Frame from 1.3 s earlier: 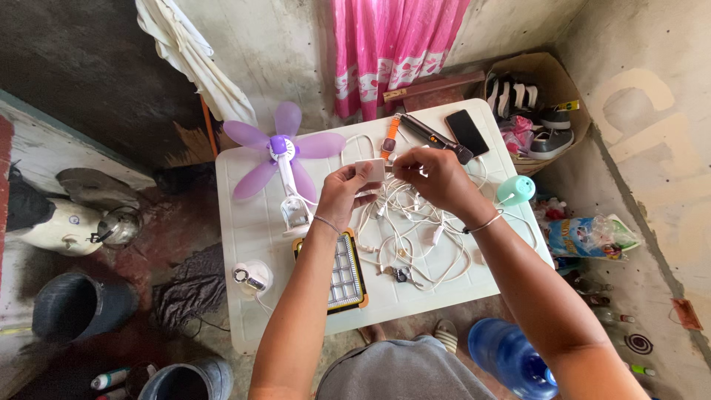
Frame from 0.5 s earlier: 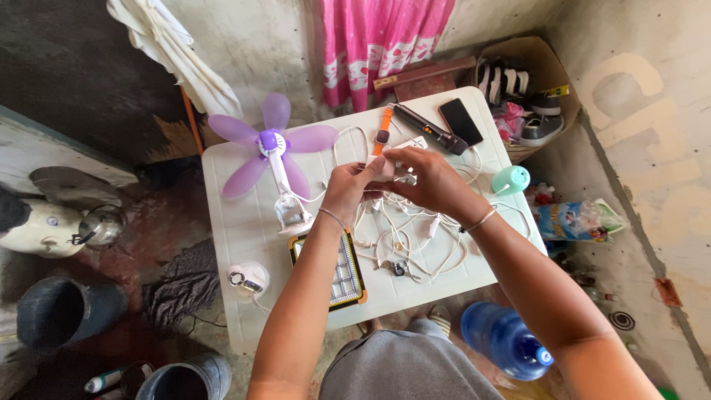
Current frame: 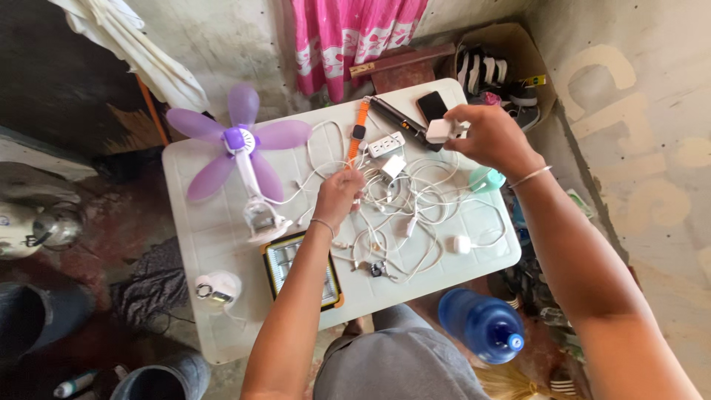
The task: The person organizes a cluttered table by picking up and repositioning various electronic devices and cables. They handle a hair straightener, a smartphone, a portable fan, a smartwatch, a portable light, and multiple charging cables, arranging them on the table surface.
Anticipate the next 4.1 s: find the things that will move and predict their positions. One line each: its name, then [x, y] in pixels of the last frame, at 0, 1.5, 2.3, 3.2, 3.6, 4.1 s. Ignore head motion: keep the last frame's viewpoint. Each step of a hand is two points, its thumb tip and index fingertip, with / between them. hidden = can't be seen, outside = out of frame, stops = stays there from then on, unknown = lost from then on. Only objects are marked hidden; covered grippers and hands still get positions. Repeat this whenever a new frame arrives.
white charger adapter: [439, 131] [373, 149] [375, 139] [372, 143] [355, 154] [323, 193]
black wireless microphone: [402, 120] [402, 120] [402, 120] [395, 108] [394, 75] [381, 95]
left hand: [361, 179]/[363, 177] [383, 147]/[368, 146] [383, 136]/[367, 140] [382, 141]/[360, 135] [363, 145]/[355, 132] [329, 188]/[335, 180]
right hand: [446, 147]/[449, 118] [413, 139]/[400, 127] [405, 135]/[401, 138] [401, 123]/[401, 111] [401, 89]/[392, 65] [395, 99]/[368, 92]

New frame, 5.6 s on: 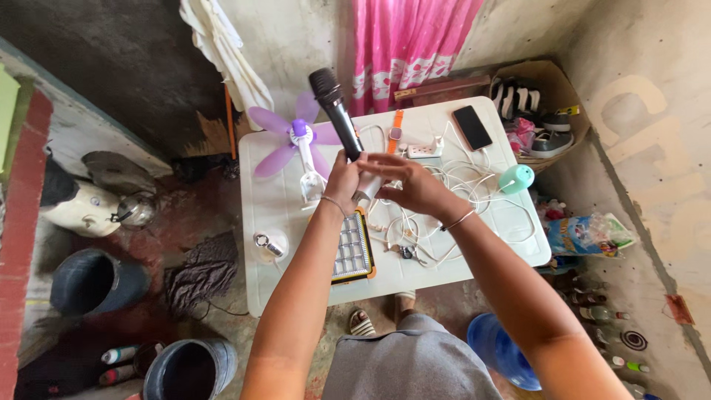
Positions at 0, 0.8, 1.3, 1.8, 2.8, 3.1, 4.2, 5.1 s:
white charger adapter: [367, 189] [457, 117] [425, 137] [424, 144] stops
black wireless microphone: [339, 117] [341, 135] [373, 140] [372, 141] [371, 145] [363, 148] [366, 134] [388, 146]
black smartphone: [472, 128] [472, 128] [472, 128] [472, 128] [472, 128] [472, 128] [468, 115] [473, 112]
left hand: [363, 150]/[363, 147] [367, 156]/[362, 158] [398, 156]/[389, 161] [396, 159]/[387, 164] [390, 161]/[384, 169] [374, 163]/[365, 169] [383, 159]/[362, 148] [469, 141]/[458, 134]
right hand: [378, 197]/[358, 165] [447, 125]/[459, 121] [432, 143]/[422, 131] [432, 148]/[424, 141] [421, 154]/[417, 141] [432, 125]/[433, 116] [465, 131]/[485, 125] [469, 147]/[501, 99]

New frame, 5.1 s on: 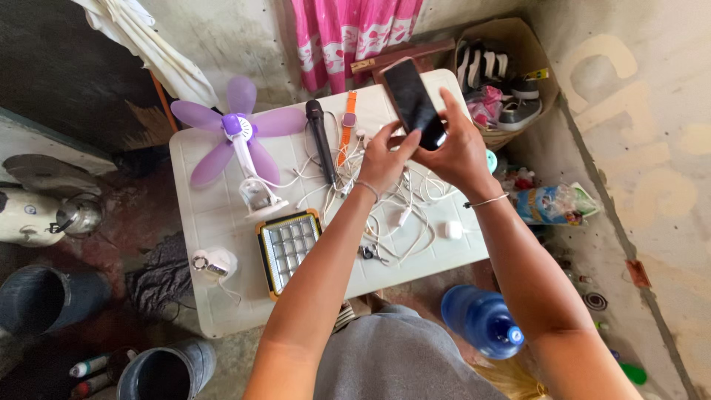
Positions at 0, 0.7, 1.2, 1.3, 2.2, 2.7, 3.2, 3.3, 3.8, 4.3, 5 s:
black smartphone: [413, 104] [365, 139] [341, 163] [346, 160] [338, 179] [380, 197] [365, 172] [363, 170] [283, 171] [325, 190] [326, 161]
white phone charging cable: hidden [406, 186] [396, 201] [404, 200] [442, 152] [396, 160] [396, 184] [401, 176] [381, 166] [421, 145] [377, 185]
left hand: [413, 137]/[404, 128] [379, 158]/[377, 150] [355, 180]/[354, 161] [358, 174]/[358, 158] [325, 178]/[343, 164] [369, 174]/[393, 192] [347, 149]/[377, 175] [338, 145]/[363, 175] [252, 150]/[288, 177] [305, 170]/[325, 190] [308, 144]/[334, 166]
right hand: [412, 146]/[442, 88] [416, 174]/[411, 178] [399, 201]/[400, 202] [407, 198]/[409, 199] [448, 167]/[437, 156] [400, 172]/[391, 160] [404, 195]/[401, 189] [421, 184]/[421, 180] [448, 177]/[449, 174] [454, 157]/[446, 148] [396, 203]/[398, 196]

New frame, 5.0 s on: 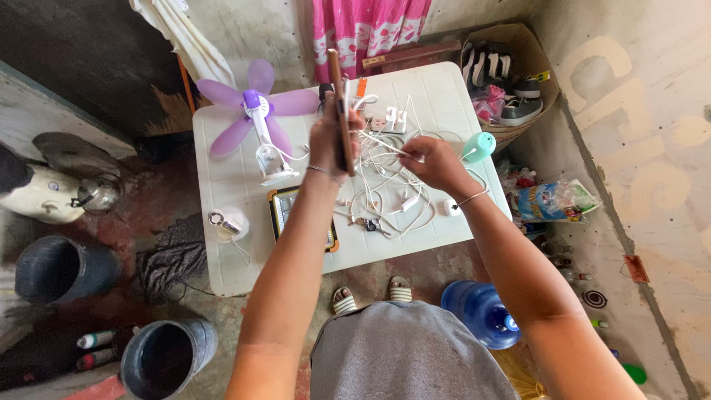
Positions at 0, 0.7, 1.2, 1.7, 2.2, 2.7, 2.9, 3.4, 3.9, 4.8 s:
black smartphone: [341, 111] [306, 130] [328, 149] [337, 135] [355, 125] [433, 28] outside [386, 41] [376, 75] [383, 74]
white phone charging cable: [384, 143] [402, 148] [488, 157] [438, 144] [371, 121] outside outside outside [441, 75] [438, 83]
left hand: [326, 93]/[348, 116] [288, 110]/[311, 132] [318, 124]/[323, 154] [321, 113]/[330, 143] [337, 105]/[359, 132] outside/[429, 40] outside [378, 40]/[375, 47] [366, 79]/[369, 83] [374, 78]/[376, 81]
right hand: [400, 162]/[403, 157] [496, 131]/[484, 131] [550, 106]/[542, 109] [451, 105]/[458, 105] [379, 125]/[373, 118] outside outside [447, 4]/outside [418, 60]/[418, 64] [418, 70]/[417, 79]

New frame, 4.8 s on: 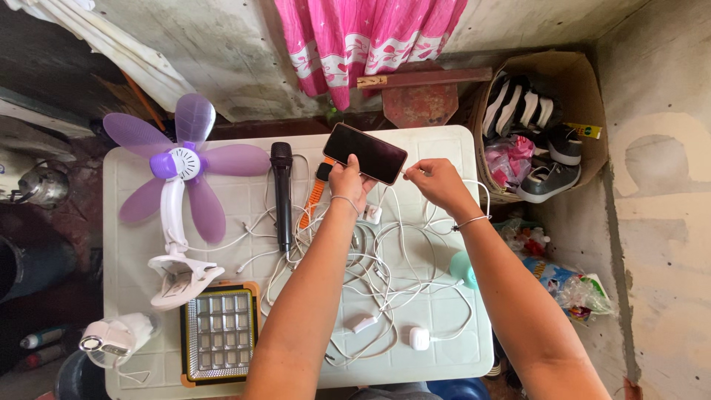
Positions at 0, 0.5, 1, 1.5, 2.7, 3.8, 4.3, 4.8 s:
black smartphone: [366, 153] [376, 156] [376, 165] [373, 164] [362, 170] stops
white phone charging cable: [429, 207] [425, 205] [424, 210] [424, 210] [439, 202] [443, 199] [447, 195] [444, 203]
left hand: [353, 155]/[358, 153] [367, 159]/[372, 158] [371, 168]/[373, 168] [370, 172]/[367, 175] [357, 212]/[358, 207] [359, 203]/[360, 207] [365, 217]/[367, 195] [365, 219]/[366, 199]
right hand: [409, 172]/[407, 177] [417, 168]/[417, 171] [409, 168]/[414, 156] [418, 163]/[414, 154] [362, 230]/[371, 214] [372, 208]/[385, 211] [395, 235]/[412, 237] [388, 228]/[395, 224]

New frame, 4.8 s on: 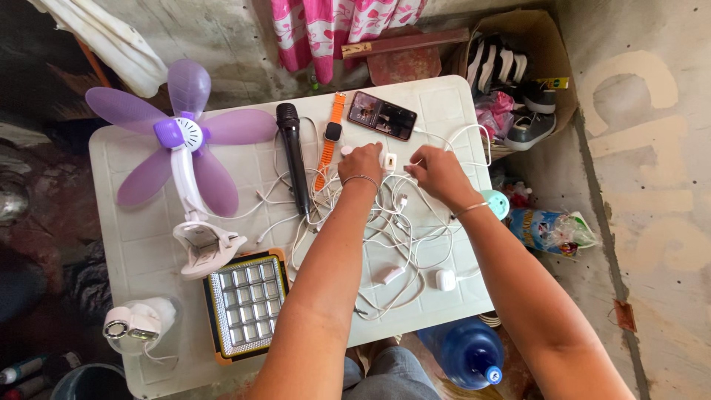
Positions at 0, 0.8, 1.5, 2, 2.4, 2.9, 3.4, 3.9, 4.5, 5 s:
white phone charging cable: [453, 142] [455, 140] [463, 139] [465, 133] [471, 134] [466, 135] [461, 136] [469, 137] stops
left hand: [381, 169]/[379, 150] [377, 147]/[373, 159] [373, 166]/[373, 150] [369, 166]/[368, 143] [367, 193]/[352, 156] [361, 201]/[338, 173] [362, 201]/[339, 174] [349, 209]/[328, 179] [350, 204]/[329, 174] [329, 215]/[309, 187]
right hand: [409, 169]/[414, 164] [389, 156]/[393, 156] [392, 164]/[391, 157] [388, 161]/[387, 154] [390, 154]/[383, 154] [393, 153]/[382, 158] [392, 157]/[380, 162] [380, 128]/[379, 101] [385, 133]/[387, 107] [363, 145]/[356, 130]

